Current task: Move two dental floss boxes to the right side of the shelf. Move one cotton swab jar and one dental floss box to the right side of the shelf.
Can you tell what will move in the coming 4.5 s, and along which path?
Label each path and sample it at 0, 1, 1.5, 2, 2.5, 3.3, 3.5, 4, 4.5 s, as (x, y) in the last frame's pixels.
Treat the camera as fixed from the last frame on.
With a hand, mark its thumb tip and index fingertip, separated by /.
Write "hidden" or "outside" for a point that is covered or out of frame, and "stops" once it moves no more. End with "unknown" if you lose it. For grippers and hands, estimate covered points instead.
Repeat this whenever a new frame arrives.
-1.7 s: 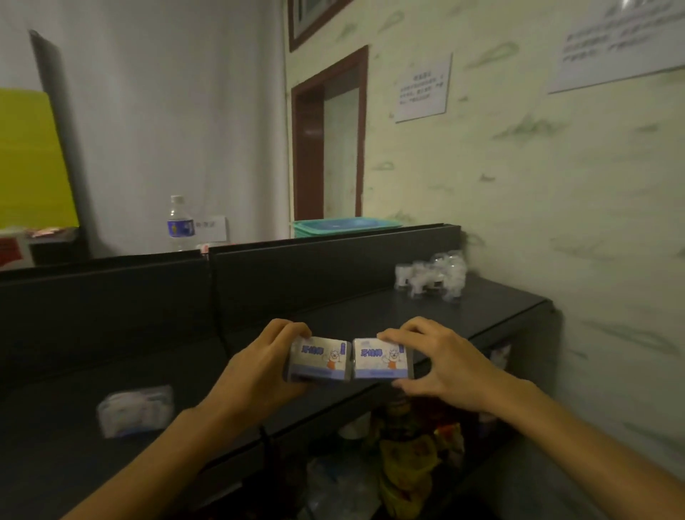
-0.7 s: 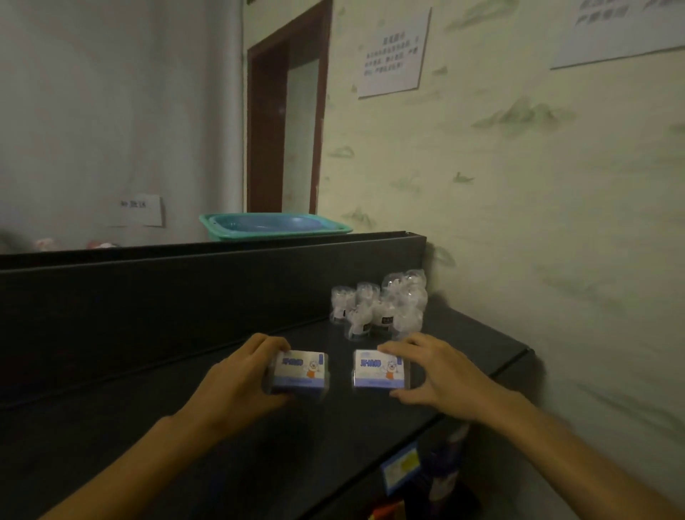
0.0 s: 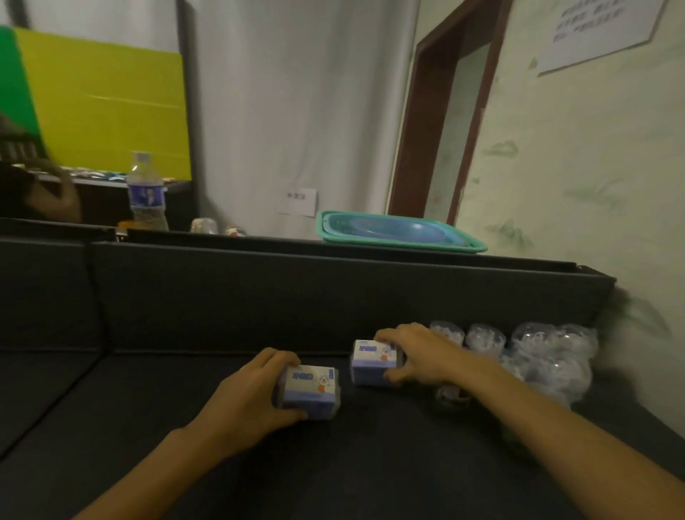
blue and white dental floss box: (310, 390) (392, 386) stops
left hand: (307, 407)/(307, 353) (402, 403)/(389, 348) (278, 432)/(262, 367) outside unknown
right hand: (382, 374)/(371, 344) (434, 347)/(413, 310) (325, 356)/(299, 307) outside outside outside outside outside outside

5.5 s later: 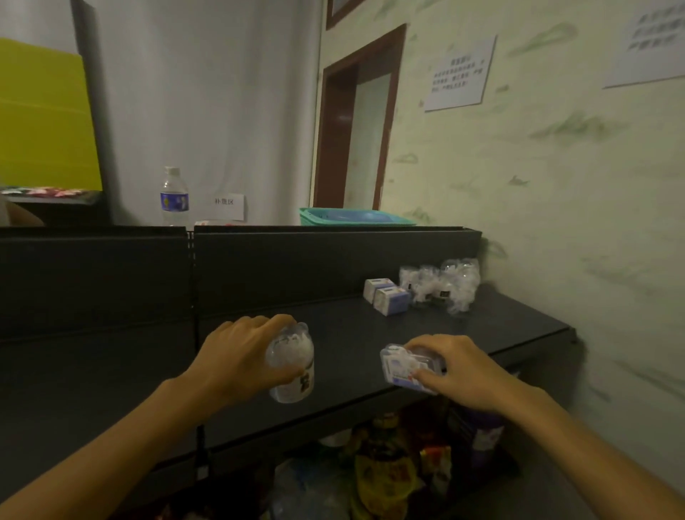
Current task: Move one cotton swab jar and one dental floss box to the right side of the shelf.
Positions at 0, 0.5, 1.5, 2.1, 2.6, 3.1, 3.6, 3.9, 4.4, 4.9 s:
clear flat dental floss box: (410, 368) (362, 315) (337, 298) stops
clear cotton swab jar: (291, 363) (300, 306) (321, 281) (399, 252) (493, 249) (515, 266) (503, 278) (507, 276) (509, 281) hidden
left hand: (307, 365)/(301, 312) (308, 305)/(302, 269) (331, 283)/(312, 258) (405, 257)/(393, 234) (495, 255)/(479, 230) (512, 271)/(503, 249) (500, 281)/(492, 261) (498, 280)/(485, 256) (468, 273)/(445, 251) (376, 289)/(341, 261)
right hand: (413, 372)/(402, 343) (368, 315)/(359, 297) (349, 285)/(337, 272) (438, 267)/(433, 254) (510, 268)/(504, 257) (518, 270)/(511, 261) (513, 270)/(505, 259) (506, 270)/(497, 256) (469, 264)/(456, 246) (372, 280)/(354, 256)

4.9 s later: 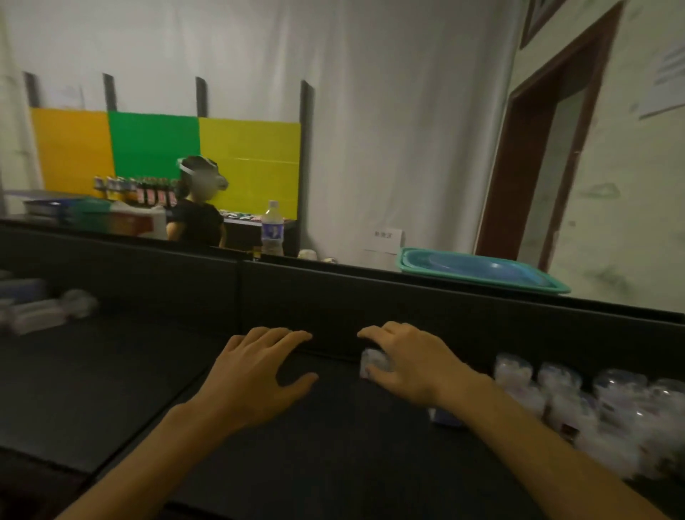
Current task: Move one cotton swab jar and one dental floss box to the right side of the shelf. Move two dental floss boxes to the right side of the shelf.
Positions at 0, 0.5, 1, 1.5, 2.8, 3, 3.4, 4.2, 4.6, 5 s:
clear flat dental floss box: hidden outside outside outside outside outside outside (34, 363) (114, 431) (217, 460)
clear flat dental floss box: (37, 317) (37, 317) (37, 317) (37, 317) (31, 331) (28, 331) (28, 337) (51, 398) (159, 489) outside
left hand: (316, 377)/(316, 321) outside/(8, 339) outside outside outside outside outside (11, 389)/(47, 338) (86, 469)/(135, 396) (189, 509)/(237, 424)
right hand: (360, 361)/(351, 319) (112, 359)/(111, 321) (60, 329)/(62, 302) (38, 325)/(47, 302) (15, 338)/(41, 318) (12, 340)/(36, 320) (5, 345)/(54, 317) (26, 421)/(71, 374) outside/(185, 463) outside

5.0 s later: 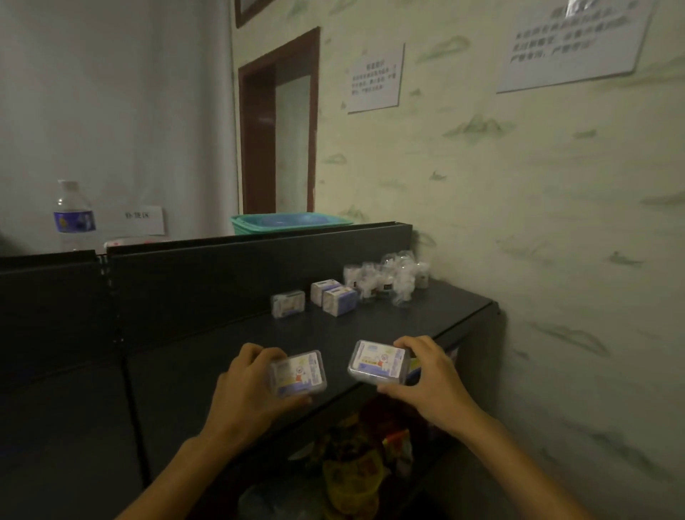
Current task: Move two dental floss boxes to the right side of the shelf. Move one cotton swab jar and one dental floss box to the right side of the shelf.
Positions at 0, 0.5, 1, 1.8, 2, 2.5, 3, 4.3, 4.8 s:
clear flat dental floss box: (296, 374) (289, 329) (256, 318) (296, 319) (306, 324) (316, 319) (309, 320) stops
clear flat dental floss box: (379, 362) (352, 327) (301, 309) stops
left hand: (311, 399)/(288, 351) (302, 343)/(281, 311) (270, 328)/(248, 300) (311, 327)/(289, 297) (321, 332)/(300, 304) (323, 326)/(315, 305) (318, 324)/(301, 298) unknown
right hand: (377, 386)/(389, 343) (345, 337)/(349, 307) (303, 318)/(299, 293) (321, 290)/(313, 271) (336, 283)/(328, 267) (361, 284)/(353, 272) (344, 290)/(329, 267) outside outside

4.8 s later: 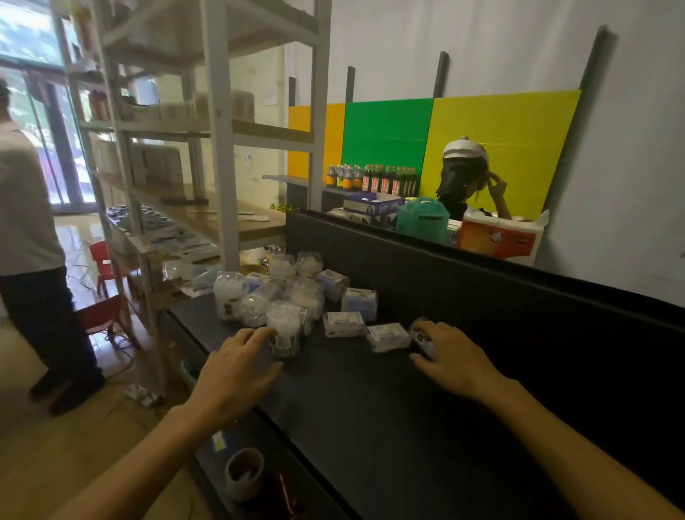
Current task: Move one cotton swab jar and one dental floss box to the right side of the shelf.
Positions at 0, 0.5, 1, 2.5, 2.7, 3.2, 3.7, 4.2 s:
clear cotton swab jar: (284, 329) (287, 326) (281, 332) (369, 373) (474, 463) hidden hidden hidden
clear flat dental floss box: (387, 337) (387, 337) (367, 363) (484, 441) outside hidden hidden hidden
left hand: (284, 360)/(278, 322) (293, 341)/(291, 302) (284, 352)/(288, 312) (370, 394)/(386, 344) (469, 491)/(494, 418) unknown
right hand: (408, 355)/(411, 318) (373, 351)/(380, 324) (344, 374)/(360, 352) (461, 472)/(517, 431) outside unknown

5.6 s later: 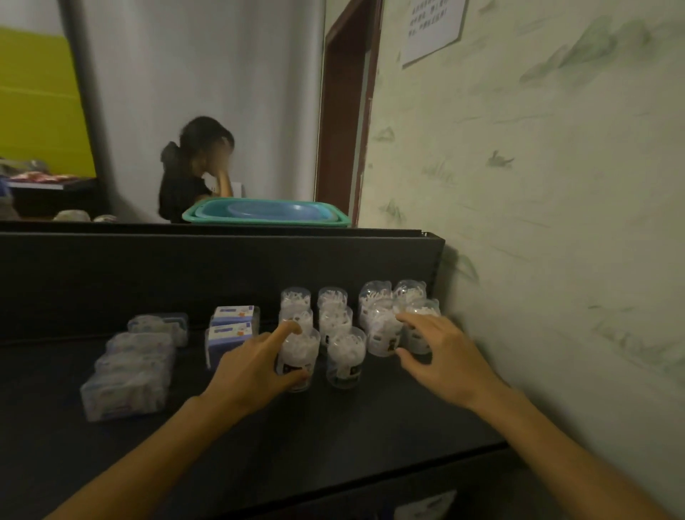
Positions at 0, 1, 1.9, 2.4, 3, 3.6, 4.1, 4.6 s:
left hand: (307, 368)/(303, 320) (224, 361)/(215, 302) outside outside unknown
right hand: (397, 351)/(396, 312) (292, 332)/(288, 289) outside outside outside outside outside outside

